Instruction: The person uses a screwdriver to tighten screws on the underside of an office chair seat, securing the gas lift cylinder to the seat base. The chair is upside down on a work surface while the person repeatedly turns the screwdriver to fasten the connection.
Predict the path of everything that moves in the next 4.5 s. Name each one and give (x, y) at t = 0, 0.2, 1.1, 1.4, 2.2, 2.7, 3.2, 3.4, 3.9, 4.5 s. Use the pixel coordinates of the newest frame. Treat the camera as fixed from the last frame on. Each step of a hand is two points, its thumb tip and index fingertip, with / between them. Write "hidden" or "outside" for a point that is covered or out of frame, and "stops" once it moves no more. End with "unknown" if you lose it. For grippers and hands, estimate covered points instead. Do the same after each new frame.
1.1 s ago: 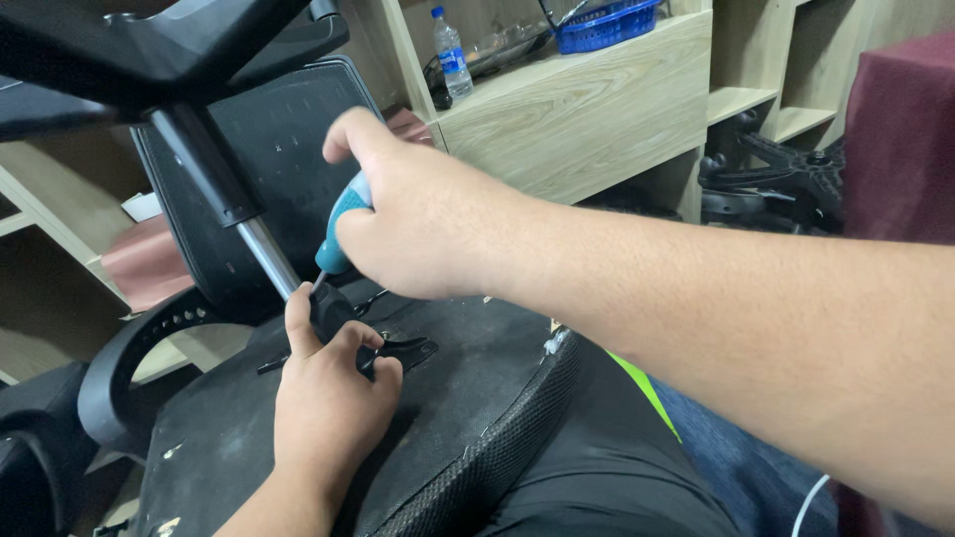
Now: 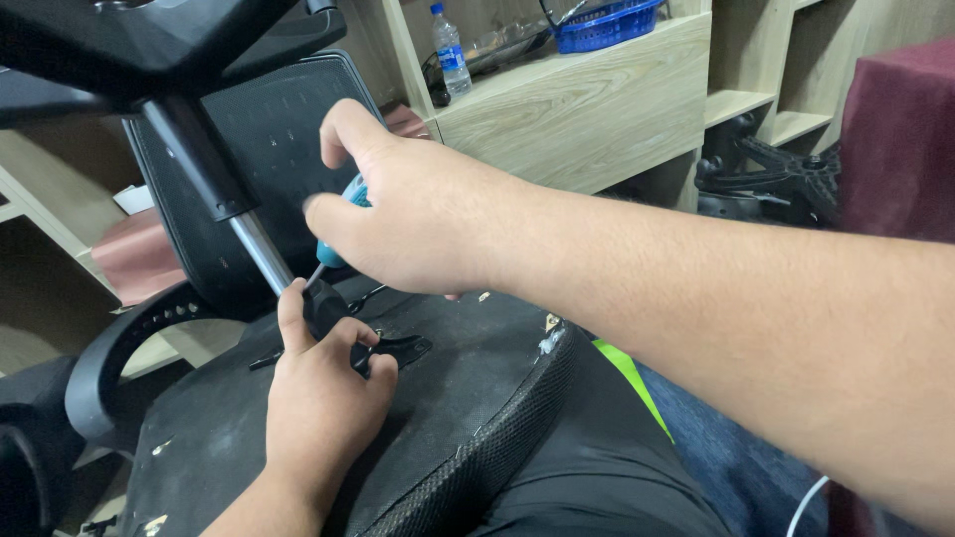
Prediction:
teal and gray screwdriver: (336, 248) (336, 223) (337, 241) (331, 220) (330, 229) (326, 237) (323, 240) (328, 249) (324, 251) (320, 236)
right hand: (341, 217)/(358, 165) (338, 227)/(325, 183) (323, 211)/(351, 203) (350, 238)/(346, 189) (340, 238)/(290, 166) (333, 249)/(288, 212) (343, 253)/(312, 203) (333, 218)/(329, 215) (336, 212)/(338, 216) (334, 228)/(275, 185)

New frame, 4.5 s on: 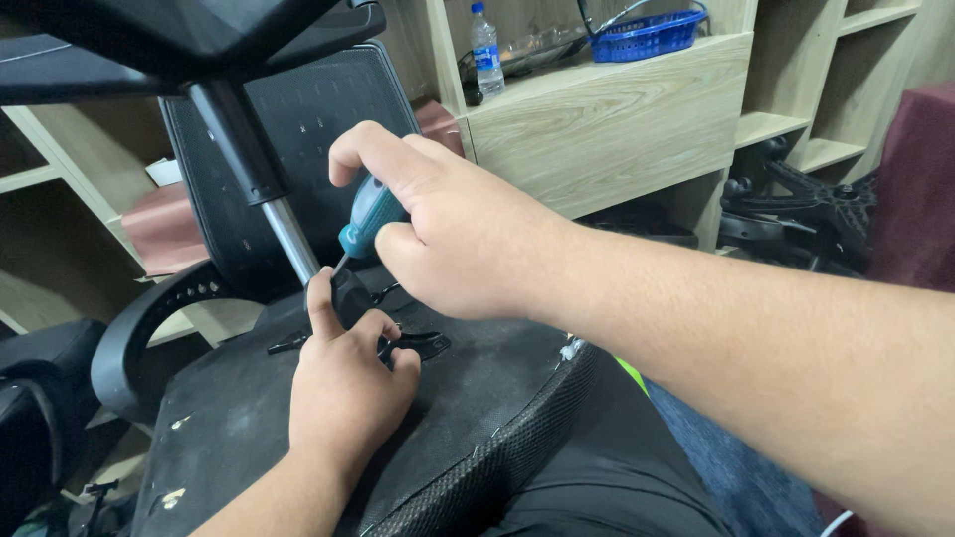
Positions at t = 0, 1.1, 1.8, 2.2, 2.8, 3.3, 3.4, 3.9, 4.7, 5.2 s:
right hand: (379, 217)/(325, 170) (390, 198)/(361, 142) (381, 167)/(387, 186) (385, 187)/(405, 209) (392, 198)/(394, 217) (369, 204)/(366, 191) (374, 217)/(342, 165) (383, 232)/(342, 176) (384, 214)/(374, 198) (390, 211)/(376, 190)

